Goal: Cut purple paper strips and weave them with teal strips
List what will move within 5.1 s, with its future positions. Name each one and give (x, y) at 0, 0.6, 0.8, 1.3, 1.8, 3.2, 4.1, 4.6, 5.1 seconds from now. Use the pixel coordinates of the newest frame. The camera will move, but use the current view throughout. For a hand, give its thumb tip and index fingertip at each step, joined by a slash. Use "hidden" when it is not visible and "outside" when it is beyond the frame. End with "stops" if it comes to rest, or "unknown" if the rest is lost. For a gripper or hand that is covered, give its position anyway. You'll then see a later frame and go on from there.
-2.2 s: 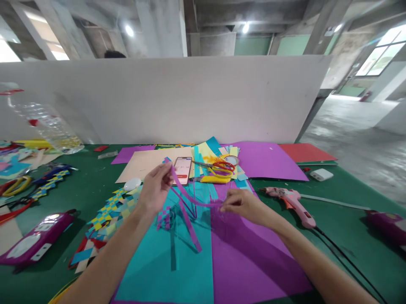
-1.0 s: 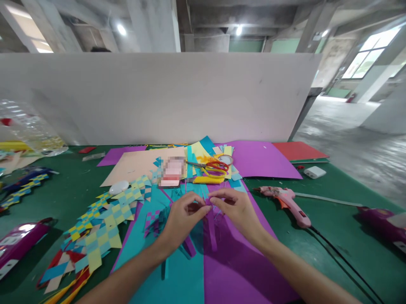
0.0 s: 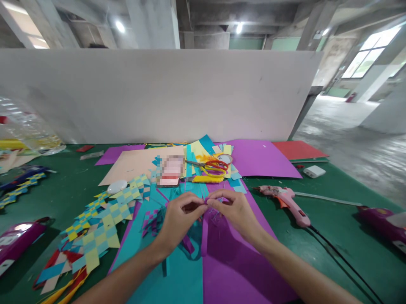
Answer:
folded purple paper strip: (205, 224) (206, 224) (206, 224) (207, 224) (207, 224) (221, 207) (222, 200) (224, 197) (224, 196)
left hand: (208, 205)/(206, 208) (209, 205)/(207, 209) (209, 205)/(208, 210) (208, 205)/(207, 210) (208, 206)/(206, 213) (224, 233)/(218, 239) (222, 226)/(216, 235) (221, 223)/(214, 242) (219, 221)/(213, 242)
right hand: (208, 200)/(207, 203) (208, 200)/(208, 203) (208, 201)/(208, 204) (208, 200)/(209, 204) (208, 201)/(208, 205) (224, 181)/(225, 185) (230, 176)/(230, 179) (233, 174)/(233, 177) (236, 172)/(236, 175)

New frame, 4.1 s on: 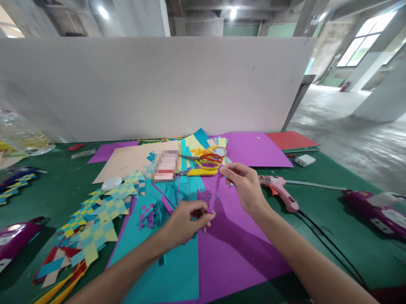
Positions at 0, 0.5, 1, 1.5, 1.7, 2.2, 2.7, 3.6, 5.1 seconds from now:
folded purple paper strip: (214, 191) (216, 188) (216, 187) (216, 188) (211, 195) (165, 162) (181, 161) (170, 154) (209, 179)
folded teal paper strip: hidden hidden hidden hidden hidden hidden (188, 197) (214, 167) (196, 201)
left hand: (215, 215)/(209, 224) (214, 212)/(207, 230) (212, 211)/(206, 230) (210, 213)/(202, 231) (209, 206)/(205, 225) (173, 170)/(177, 170) (174, 171)/(180, 173) (166, 167)/(167, 165) (192, 185)/(194, 182)
right hand: (221, 168)/(221, 171) (225, 166)/(225, 169) (227, 164)/(227, 167) (227, 164)/(227, 167) (219, 170)/(220, 174) (201, 193)/(201, 181) (195, 195)/(189, 199) (228, 166)/(225, 166) (205, 182)/(201, 185)

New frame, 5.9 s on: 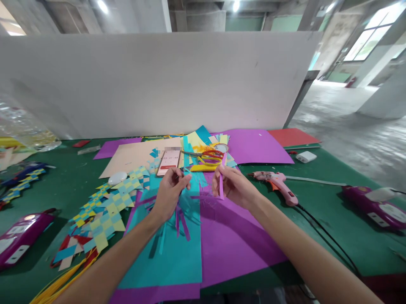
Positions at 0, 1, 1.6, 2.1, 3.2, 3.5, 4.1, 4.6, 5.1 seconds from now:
folded purple paper strip: (222, 175) (216, 173) (221, 175) (215, 179) (205, 175) (204, 180) (206, 187) stops
folded teal paper strip: (187, 186) (219, 213) (217, 204) (190, 210) (183, 203) (189, 205) (188, 209) (191, 211) (190, 212)
left hand: (191, 174)/(183, 177) (200, 181)/(207, 176) (201, 184)/(207, 184) (194, 178)/(201, 183) (190, 174)/(198, 177) (201, 181)/(209, 180) (202, 184)/(211, 185) (204, 187)/(206, 196) (201, 184)/(202, 196)
right hand: (219, 167)/(218, 178) (213, 173)/(214, 169) (211, 173)/(215, 175) (206, 178)/(205, 182) (224, 164)/(221, 168) (207, 184)/(206, 191) (208, 193)/(209, 200) (208, 191)/(209, 201) (206, 187)/(208, 195)

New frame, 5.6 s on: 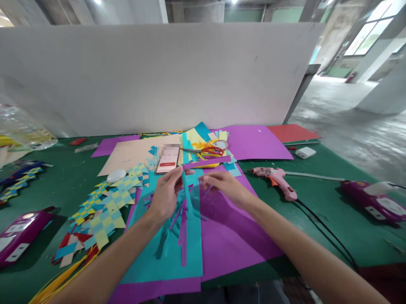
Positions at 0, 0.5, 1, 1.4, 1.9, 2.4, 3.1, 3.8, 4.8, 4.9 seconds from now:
folded purple paper strip: (207, 162) (214, 167) (217, 172) (224, 172) (225, 173) (220, 167) (186, 142) (211, 157) (197, 157) (198, 157)
folded teal paper strip: (188, 198) (195, 200) (194, 200) (205, 209) (206, 211) (209, 207) (192, 181) (210, 195) (205, 186) (205, 186)
left hand: (185, 167)/(190, 171) (191, 171)/(197, 179) (194, 174)/(199, 183) (202, 180)/(206, 185) (202, 182)/(204, 189) (196, 177)/(195, 190) (174, 163)/(177, 164) (195, 174)/(197, 180) (198, 178)/(196, 185) (199, 178)/(196, 185)
right hand: (205, 177)/(204, 183) (191, 198)/(200, 208) (197, 183)/(200, 192) (208, 172)/(211, 179) (204, 176)/(207, 180) (203, 177)/(208, 181) (201, 187)/(197, 188) (200, 182)/(203, 186) (205, 190)/(212, 192) (206, 191)/(213, 192)

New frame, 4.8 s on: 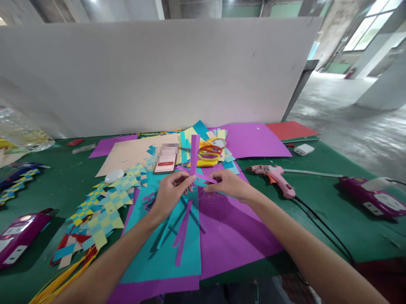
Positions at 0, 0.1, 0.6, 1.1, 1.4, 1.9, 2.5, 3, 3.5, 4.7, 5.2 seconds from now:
folded purple paper strip: (194, 156) (195, 156) (198, 160) (197, 166) (199, 166) (197, 164) (176, 152) (165, 150) (168, 151) (161, 149) (161, 149)
folded teal paper strip: (203, 185) (203, 185) (204, 187) (208, 192) (209, 193) (209, 190) (211, 167) (202, 158) (200, 162) (202, 156) (203, 156)
folded purple paper strip: (202, 177) (202, 177) (201, 179) (201, 183) (203, 183) (205, 182) (228, 139) (226, 143) (215, 152) (221, 144) (219, 148)
left hand: (196, 177)/(193, 184) (196, 178)/(194, 184) (201, 182)/(198, 185) (202, 187)/(202, 192) (203, 189)/(202, 192) (205, 189)/(202, 195) (190, 172)/(188, 177) (183, 167)/(183, 171) (185, 168)/(185, 172) (182, 166)/(181, 169) (182, 166)/(182, 169)
right hand: (203, 190)/(210, 191) (204, 190)/(210, 191) (207, 191)/(216, 192) (211, 194)/(218, 193) (212, 196)/(218, 196) (213, 196)/(221, 192) (234, 148)/(230, 151) (230, 150)/(227, 157) (222, 158)/(220, 165) (228, 151)/(227, 161) (224, 154)/(221, 161)

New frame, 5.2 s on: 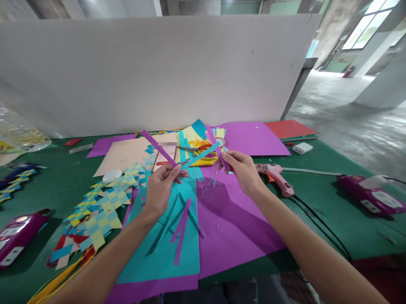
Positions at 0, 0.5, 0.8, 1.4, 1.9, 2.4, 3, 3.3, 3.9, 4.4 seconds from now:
folded purple paper strip: (159, 148) (161, 148) (175, 152) (179, 154) (187, 157) (202, 165) (205, 169) (205, 169) (204, 172) (208, 171)
folded teal paper strip: (201, 155) (204, 156) (215, 167) (217, 172) (219, 178) (224, 192) (221, 193) (221, 194) (226, 200) (226, 197)
folded purple paper strip: (217, 147) (210, 154) (212, 163) (215, 166) (223, 157) (212, 166) (213, 168) (213, 168) (209, 170) (212, 169)
left hand: (180, 166)/(180, 169) (182, 167)/(182, 170) (192, 173)/(190, 176) (193, 175)/(191, 179) (196, 179)/(194, 181) (203, 187)/(201, 191) (204, 191)/(202, 194) (205, 190)/(202, 197) (206, 194)/(206, 201) (208, 200)/(202, 203)
right hand: (223, 153)/(219, 160) (216, 160)/(214, 167) (201, 175)/(204, 184) (212, 169)/(214, 169) (215, 168)/(221, 169) (206, 182)/(213, 182) (204, 179)/(208, 181) (204, 179)/(208, 181) (202, 186)/(205, 188) (204, 185)/(208, 190)

